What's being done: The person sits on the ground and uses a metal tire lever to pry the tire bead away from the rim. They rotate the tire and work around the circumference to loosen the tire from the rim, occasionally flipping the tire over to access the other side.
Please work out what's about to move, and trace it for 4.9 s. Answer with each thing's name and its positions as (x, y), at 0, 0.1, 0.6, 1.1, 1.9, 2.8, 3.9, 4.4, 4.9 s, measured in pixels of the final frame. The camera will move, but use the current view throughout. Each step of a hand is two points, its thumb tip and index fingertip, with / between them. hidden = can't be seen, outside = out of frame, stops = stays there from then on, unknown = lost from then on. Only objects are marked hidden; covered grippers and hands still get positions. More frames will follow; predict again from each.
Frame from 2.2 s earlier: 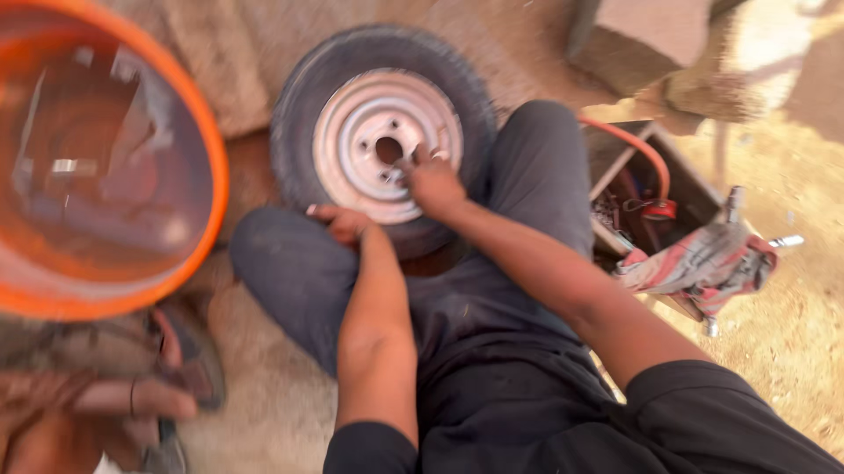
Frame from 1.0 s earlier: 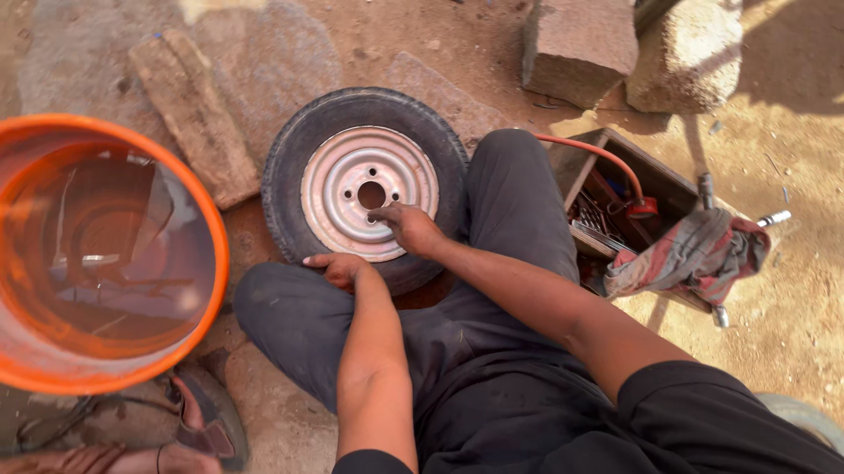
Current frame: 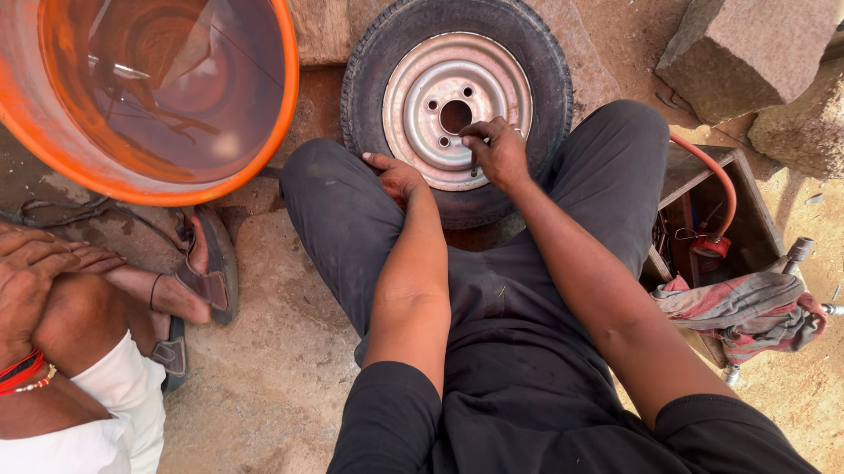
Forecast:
right hand: (465, 140)/(464, 130) (464, 138)/(457, 119) (464, 144)/(458, 129) (463, 145)/(464, 135) (467, 142)/(469, 135) (474, 140)/(466, 131) (472, 167)/(482, 165) stops

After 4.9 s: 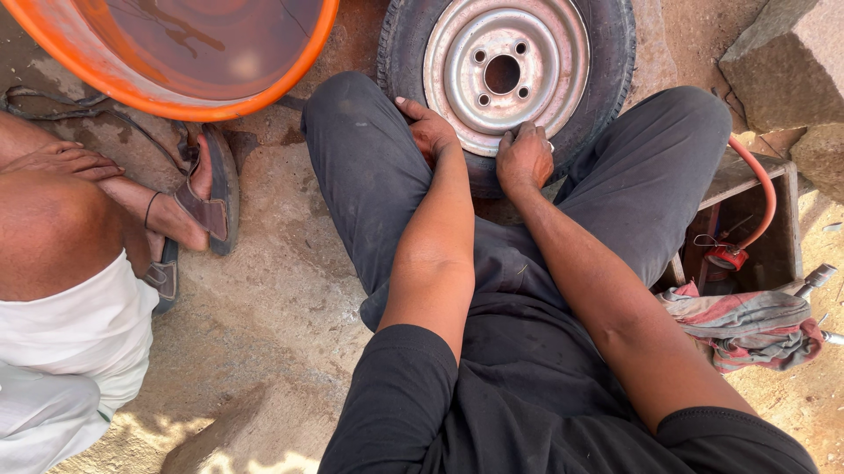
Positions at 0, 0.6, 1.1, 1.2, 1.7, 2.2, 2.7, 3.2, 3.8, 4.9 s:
small tire on silver steel rim: (504, 74) (505, 73) (505, 53) (508, 45) (494, 28) (497, 34) (509, 70) (514, 109) (516, 102) (499, 109)
left hand: (402, 91)/(382, 126) (403, 91)/(383, 124) (397, 86)/(378, 121) (396, 80)/(378, 114) (389, 54)/(373, 78) (390, 60)/(375, 86) (404, 91)/(389, 122) (500, 18)/outside stops
right hand: (508, 134)/(517, 136) (507, 133)/(518, 135) (475, 58)/(482, 61) outside outside unknown

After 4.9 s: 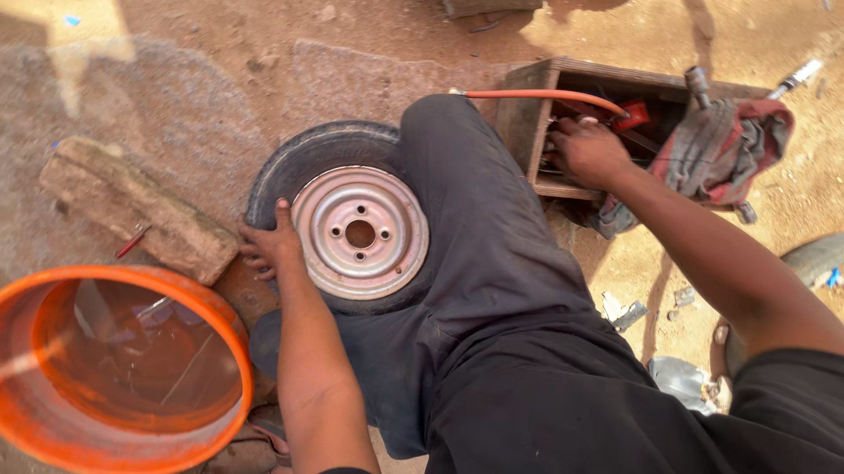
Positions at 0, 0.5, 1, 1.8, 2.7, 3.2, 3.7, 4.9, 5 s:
small tire on silver steel rim: (357, 226) (357, 222) (351, 221) (311, 203) (306, 201) (310, 207) (344, 221) (324, 226) (325, 229)
metal tire lever: hidden hidden (379, 124) (321, 96) (325, 100) (356, 105) (335, 123) (285, 146) (287, 147)
left hand: (284, 198)/(239, 218) (289, 190)/(238, 211) (289, 187)/(237, 206) (306, 150)/(251, 147) (307, 146)/(250, 143) (303, 150)/(250, 146) (297, 194)/(253, 210) (286, 193)/(250, 210) (286, 193)/(248, 210)
right hand: (557, 162)/(559, 145) (539, 79)/(522, 56) (398, 123)/(401, 113) (327, 95)/(323, 101) (329, 98)/(338, 100) (365, 111)/(375, 100) (344, 108)/(337, 105) (288, 145)/(293, 125) (289, 141)/(293, 120)

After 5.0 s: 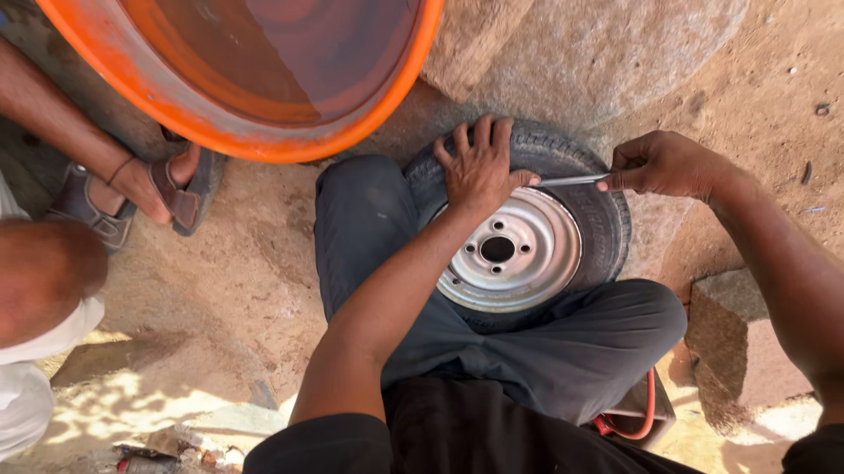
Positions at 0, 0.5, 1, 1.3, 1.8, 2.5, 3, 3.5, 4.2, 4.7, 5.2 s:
metal tire lever: (591, 179) (603, 178) (584, 163) (566, 154) (544, 153) (568, 146) (597, 156) (585, 170) (534, 162) (626, 199) (616, 179)
left hand: (537, 183)/(508, 124) (534, 150)/(512, 107) (534, 151)/(516, 111) (535, 147)/(515, 108) (523, 134)/(511, 108) (510, 123)/(499, 113) (509, 121)/(495, 118) (509, 123)/(497, 116) (512, 124)/(499, 112) (512, 126)/(497, 118) (515, 128)/(498, 119)
right hand: (602, 191)/(624, 190) (720, 139)/(676, 164) (702, 118)/(661, 144) (668, 92)/(630, 121) (632, 74)/(598, 105) (689, 85)/(645, 111) (696, 97)/(669, 103) (692, 102)/(669, 94) (619, 93)/(601, 85) (745, 154)/(765, 131) (699, 120)/(680, 110)

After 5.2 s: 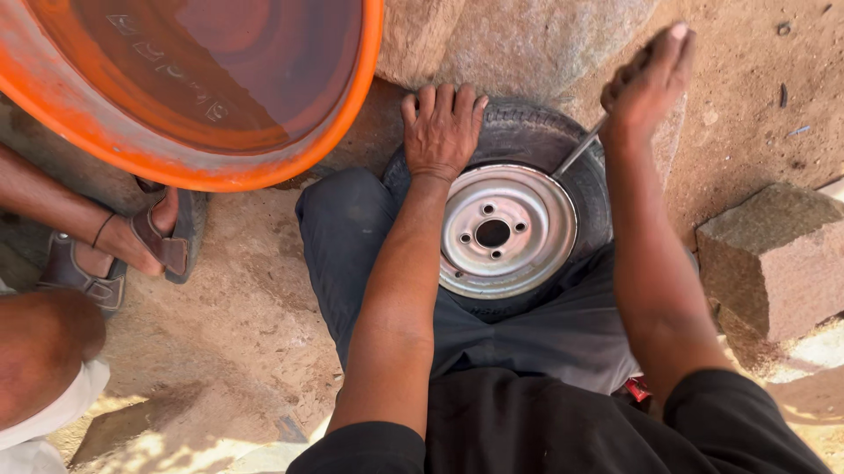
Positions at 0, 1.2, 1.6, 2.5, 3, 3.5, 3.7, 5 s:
small tire on silver steel rim: (498, 221) (492, 221) (494, 223) (497, 224) (495, 227) (495, 228) (495, 229) (470, 238)
metal tire lever: (596, 130) (521, 105) (629, 170) (619, 168) (625, 127) (626, 120) (630, 115) (600, 156)
left hand: (485, 100)/(467, 95) (485, 101)/(468, 97) (486, 101)/(467, 97) (486, 105)/(467, 102) (486, 106)/(466, 107) (480, 113)/(457, 106) (416, 185)/(382, 183) (392, 163)/(357, 148)
right hand: (665, 51)/(645, 47) (612, 30)/(581, 49) (739, 115)/(734, 109) (709, 93)/(679, 116) (631, 135)/(645, 131) (615, 116)/(625, 128) (623, 116)/(630, 128) (590, 154)/(597, 155)

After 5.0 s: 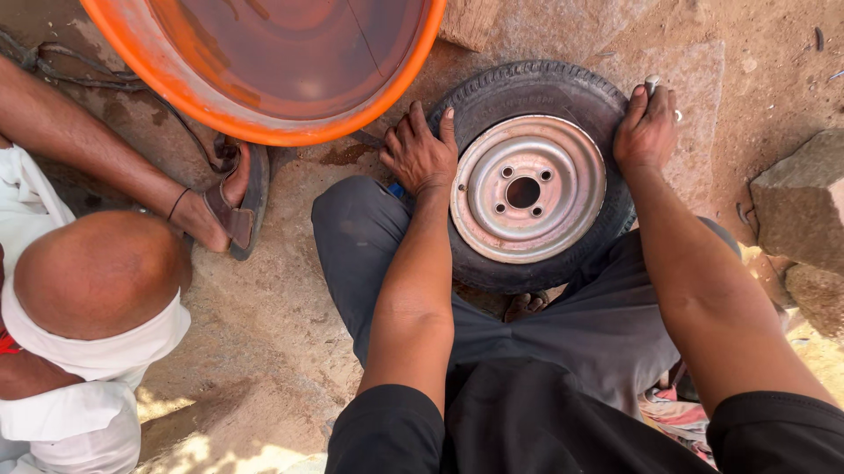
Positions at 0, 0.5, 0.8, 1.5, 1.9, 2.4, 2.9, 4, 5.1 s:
small tire on silver steel rim: (526, 184) (527, 181) (527, 185) (529, 188) (571, 190) (628, 141) (613, 186) (533, 173) (485, 185)
metal tire lever: (650, 88) (651, 89) (654, 86) (657, 140) (722, 156) (727, 247) (683, 269) (662, 152) (394, 20)
left hand: (449, 112)/(415, 103) (450, 113)/(424, 104) (452, 113)/(426, 107) (407, 130)/(411, 150) (443, 128)/(440, 110) (408, 114)/(444, 69) (414, 128)/(449, 111) (437, 138)/(400, 148) (407, 102)/(369, 101)
right hand: (640, 85)/(645, 92) (639, 89)/(647, 95) (646, 85)/(648, 92) (647, 123)/(652, 152) (733, 129)/(720, 164) outside/(813, 144) (777, 156)/(723, 138) (638, 150)/(659, 150) (411, 8)/(403, 4)

